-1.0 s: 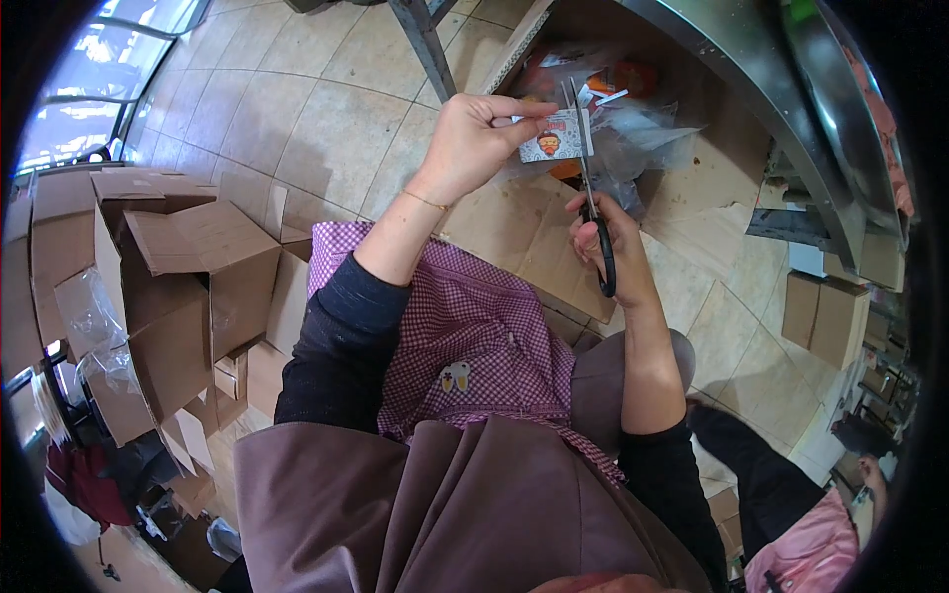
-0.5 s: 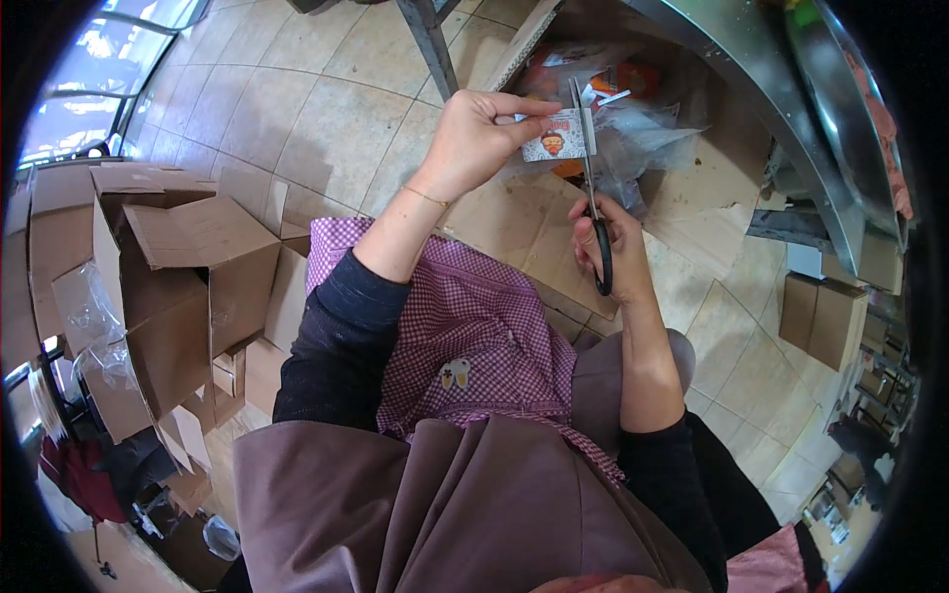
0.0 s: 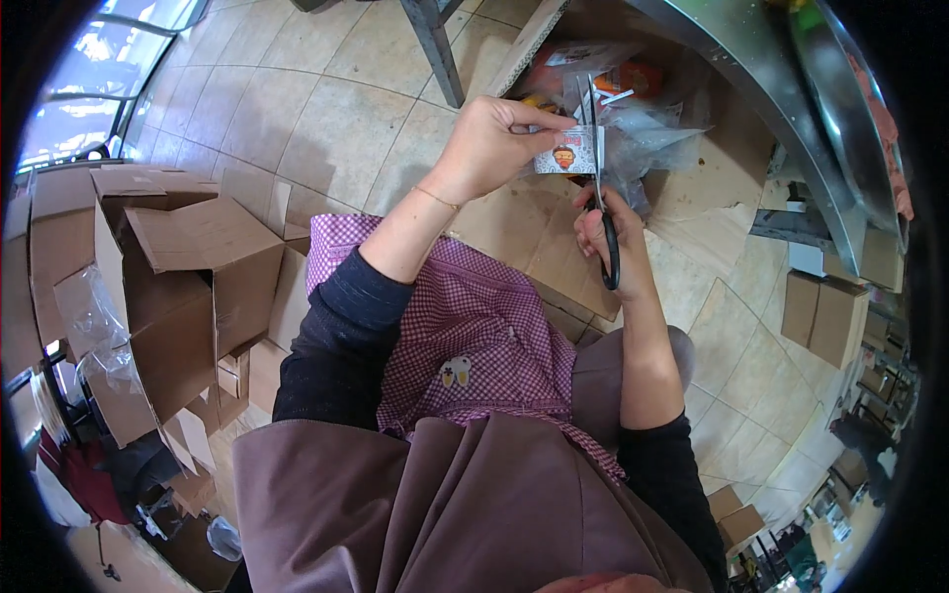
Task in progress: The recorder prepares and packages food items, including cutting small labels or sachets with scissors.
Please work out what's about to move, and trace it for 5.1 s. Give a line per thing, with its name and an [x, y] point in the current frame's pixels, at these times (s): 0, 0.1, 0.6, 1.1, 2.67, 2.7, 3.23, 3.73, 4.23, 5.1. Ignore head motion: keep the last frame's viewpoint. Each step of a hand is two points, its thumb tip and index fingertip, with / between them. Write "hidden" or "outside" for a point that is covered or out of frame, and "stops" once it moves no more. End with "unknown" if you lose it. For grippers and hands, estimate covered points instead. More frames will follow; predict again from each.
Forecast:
black-handled scissors: [599, 184] [600, 182] [622, 174] [613, 196] [601, 206] [601, 206] [602, 202] [631, 184] [612, 177] [611, 173]
small white printed label: [566, 151] [569, 149] [569, 155] [563, 175] [556, 184] [556, 185] [556, 179] [579, 149] [585, 131] [589, 134]
left hand: [563, 138]/[572, 123] [561, 137]/[571, 122] [562, 148]/[570, 132] [561, 161]/[573, 148] [557, 171]/[570, 158] [556, 171]/[569, 158] [557, 164]/[554, 136] [571, 135]/[560, 111] [572, 120]/[562, 103] [576, 122]/[567, 108]
right hand: [585, 211]/[578, 206] [582, 210]/[577, 205] [606, 191]/[594, 186] [608, 231]/[593, 209] [588, 254]/[587, 217] [588, 254]/[588, 217] [587, 250]/[591, 219] [637, 205]/[605, 198] [611, 203]/[582, 193] [606, 198]/[583, 187]

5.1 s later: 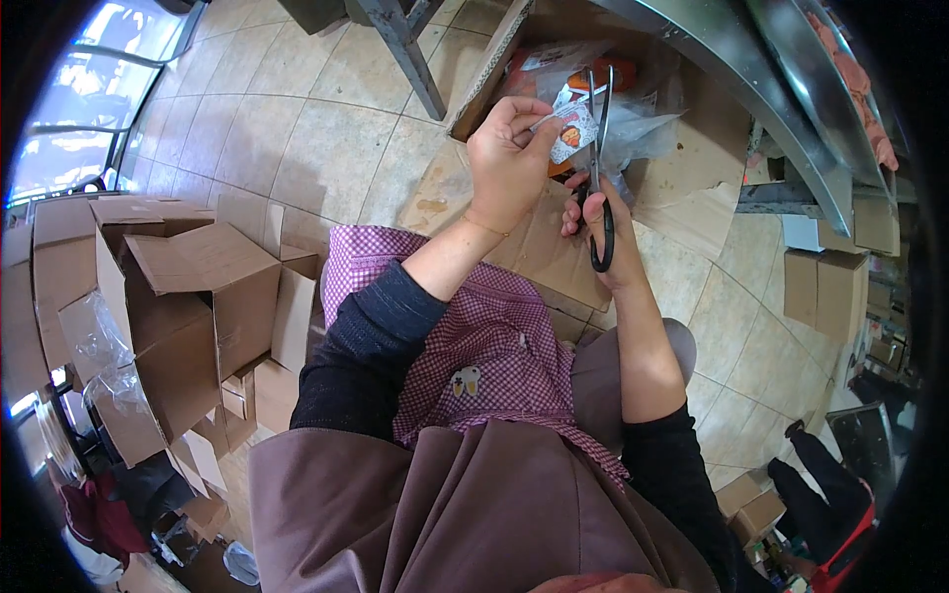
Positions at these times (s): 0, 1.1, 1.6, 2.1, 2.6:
black-handled scissors: [596, 169] [632, 159] [611, 161] [588, 167] [608, 156]
small white printed label: [571, 132] [575, 157] [564, 190] [555, 217] [564, 169]
left hand: [557, 122]/[547, 109] [561, 148]/[553, 138] [552, 183]/[562, 153] [544, 206]/[560, 189] [550, 160]/[560, 141]
right hand: [593, 193]/[571, 186] [580, 172]/[605, 157] [572, 197]/[589, 170] [563, 223]/[570, 185] [572, 197]/[587, 169]

